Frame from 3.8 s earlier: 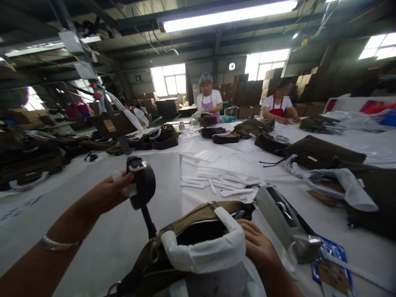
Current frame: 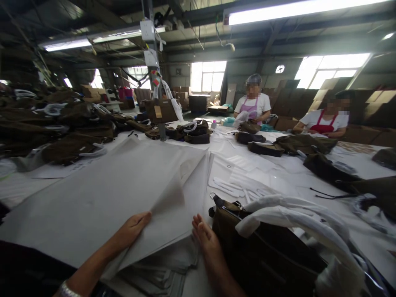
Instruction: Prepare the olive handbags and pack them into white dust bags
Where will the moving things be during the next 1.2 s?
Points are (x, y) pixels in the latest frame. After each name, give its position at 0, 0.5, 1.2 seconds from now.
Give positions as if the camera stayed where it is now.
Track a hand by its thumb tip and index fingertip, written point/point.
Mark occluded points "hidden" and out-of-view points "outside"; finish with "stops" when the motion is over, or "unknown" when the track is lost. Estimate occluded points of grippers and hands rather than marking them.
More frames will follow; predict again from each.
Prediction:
white stuffing paper sheets: (118, 202) (126, 207) (122, 206)
left hand: (155, 214)/(158, 228) (176, 244)/(174, 237) (175, 241)/(172, 244)
right hand: (200, 224)/(196, 214) (191, 237)/(188, 232) (200, 264)/(189, 265)

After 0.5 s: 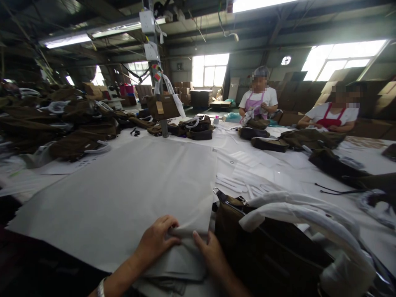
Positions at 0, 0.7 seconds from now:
right hand: (194, 231)/(192, 226) (204, 257)/(192, 257)

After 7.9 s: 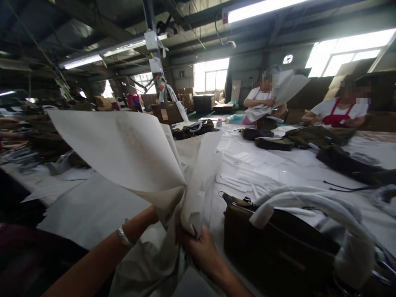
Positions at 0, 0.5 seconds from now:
white stuffing paper sheets: (167, 206) (186, 219)
right hand: (179, 230)/(179, 230) (200, 219)/(196, 216)

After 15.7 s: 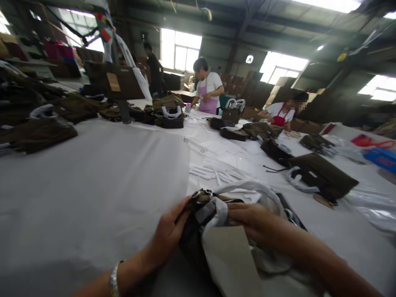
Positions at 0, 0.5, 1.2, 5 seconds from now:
olive handbag with white-wrapped handles: (229, 235) (246, 251) (213, 235) (235, 276)
white stuffing paper sheets: (241, 260) outside (245, 214) hidden
left hand: (189, 211)/(194, 194) outside (237, 215)/(241, 189) (253, 283)/outside
right hand: (230, 224)/(217, 215) outside/(296, 261) (253, 257)/(250, 233) (317, 274)/(299, 258)

